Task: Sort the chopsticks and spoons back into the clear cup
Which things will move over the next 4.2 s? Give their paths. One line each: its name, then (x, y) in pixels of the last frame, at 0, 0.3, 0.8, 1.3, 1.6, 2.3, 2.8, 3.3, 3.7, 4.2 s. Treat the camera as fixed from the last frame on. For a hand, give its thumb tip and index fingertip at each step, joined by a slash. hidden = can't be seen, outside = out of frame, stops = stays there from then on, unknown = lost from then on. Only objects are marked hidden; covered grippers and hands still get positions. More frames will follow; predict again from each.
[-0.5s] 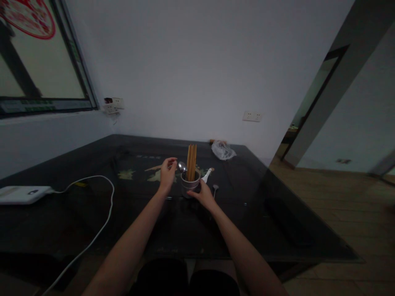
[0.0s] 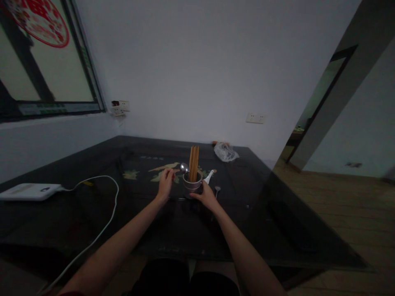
long dark metal spoon: (217, 193) (217, 193) (217, 193) (217, 193) (215, 204) (215, 202) (215, 202) (215, 180) (223, 165) (199, 166)
left hand: (173, 170)/(174, 175) (176, 172)/(177, 179) (183, 180)/(182, 187) (187, 186)/(185, 192) (188, 190)/(184, 195) (187, 195)/(184, 186) (193, 196)/(191, 180) stops
right hand: (190, 195)/(196, 179) (192, 196)/(197, 179) (206, 189)/(206, 181) (218, 185)/(218, 186) (215, 190)/(219, 191) unknown

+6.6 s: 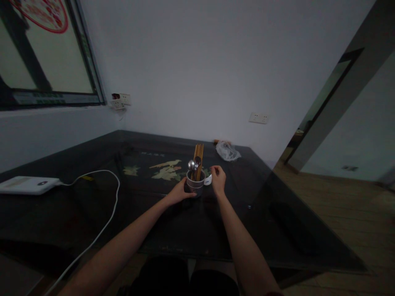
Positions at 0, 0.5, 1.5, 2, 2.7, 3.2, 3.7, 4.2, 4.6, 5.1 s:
white ceramic soup spoon: (209, 180) (209, 180) (219, 172) (221, 172) (224, 172) (220, 167) (192, 161) (187, 167) (188, 168) (198, 173)
left hand: (196, 195)/(194, 178) (189, 180)/(187, 170) (227, 186)/(226, 185) (217, 180)/(218, 178) (221, 180)/(220, 176) (219, 173)/(219, 168) (191, 168)/(189, 160) (184, 164)/(183, 160) (185, 162)/(183, 161) (197, 167)/(196, 166)
right hand: (213, 168)/(211, 169) (219, 166)/(216, 174) (224, 182)/(223, 190) (221, 187)/(221, 190) (223, 187)/(221, 190) (220, 188)/(220, 190) (214, 171)/(212, 175) (209, 176)/(211, 173) (198, 182)/(204, 171) (193, 189)/(201, 172)

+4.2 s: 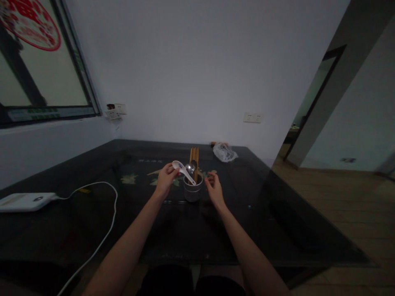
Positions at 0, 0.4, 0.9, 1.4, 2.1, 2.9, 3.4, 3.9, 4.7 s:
clear cup: (193, 188) (193, 188) (193, 188) (193, 188) (193, 188) (193, 188) (193, 187) (195, 185) (228, 185)
shiny round metal spoon: (190, 170) (190, 170) (190, 170) (190, 170) (190, 170) (190, 170) (190, 170) (191, 170) (225, 169)
long dark metal spoon: (194, 168) (194, 168) (194, 168) (194, 168) (194, 168) (194, 168) (194, 168) (196, 167) (230, 166)
white ceramic soup spoon: (184, 171) (185, 172) (194, 176) (196, 179) (194, 180) (195, 180) (195, 180) (198, 179) (231, 178)
left hand: (180, 168)/(179, 164) (180, 167)/(179, 166) (193, 171)/(192, 170) (195, 176)/(194, 176) (190, 176)/(190, 175) (181, 180)/(182, 180) (184, 197)/(188, 191) (188, 198)/(193, 189) (203, 200)/(207, 194)
right hand: (206, 178)/(208, 175) (196, 186)/(201, 174) (191, 193)/(198, 175) (191, 193)/(197, 175) (191, 193)/(197, 175) (191, 197)/(196, 176) (190, 199)/(195, 184) (191, 197)/(198, 182) (223, 192)/(229, 181)

